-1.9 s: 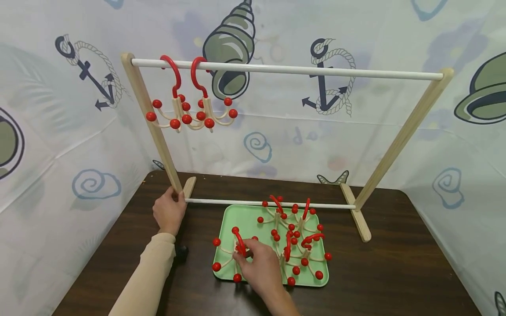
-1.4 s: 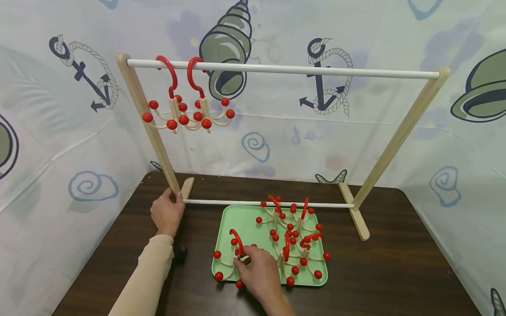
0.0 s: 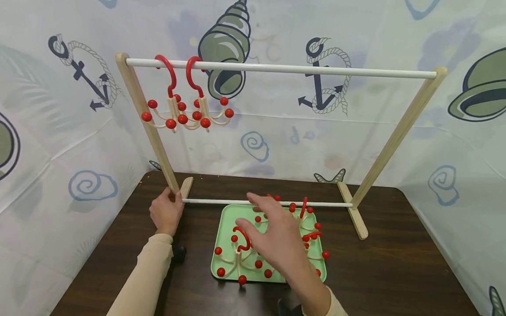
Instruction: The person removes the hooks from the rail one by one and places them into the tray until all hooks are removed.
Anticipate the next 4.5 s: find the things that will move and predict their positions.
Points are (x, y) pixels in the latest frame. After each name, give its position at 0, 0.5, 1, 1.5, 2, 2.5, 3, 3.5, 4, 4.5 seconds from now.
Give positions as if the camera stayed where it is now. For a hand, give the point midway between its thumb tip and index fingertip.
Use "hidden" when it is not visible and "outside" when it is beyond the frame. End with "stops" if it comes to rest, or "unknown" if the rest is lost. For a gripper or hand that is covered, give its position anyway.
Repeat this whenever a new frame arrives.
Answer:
cream multi-prong hook with red top and ball tips: (203, 104) (203, 104) (203, 104) (201, 105) (213, 104) (235, 94) (242, 160) (238, 208) (238, 224) (237, 227)
right hand: (236, 208) (211, 129) (201, 99) (192, 108) (206, 106) (225, 98) (234, 160) (234, 206) (233, 224) (228, 225)

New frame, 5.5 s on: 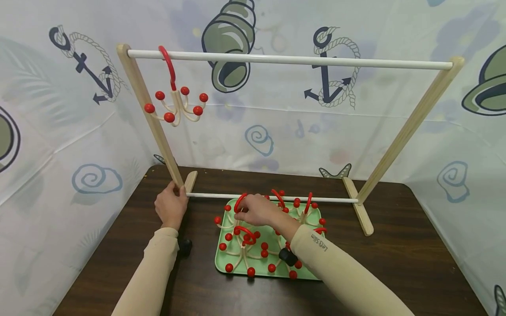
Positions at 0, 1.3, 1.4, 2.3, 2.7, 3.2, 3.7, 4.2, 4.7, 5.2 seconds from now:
cream multi-prong hook with red top and ball tips: (176, 98) (176, 98) (176, 98) (176, 98) (172, 98) (183, 98) (212, 101) (232, 173) (243, 194) (243, 200)
right hand: (231, 218) (230, 191) (226, 180) (172, 99) (167, 101) (178, 102) (205, 109) (226, 173) (242, 195) (240, 198)

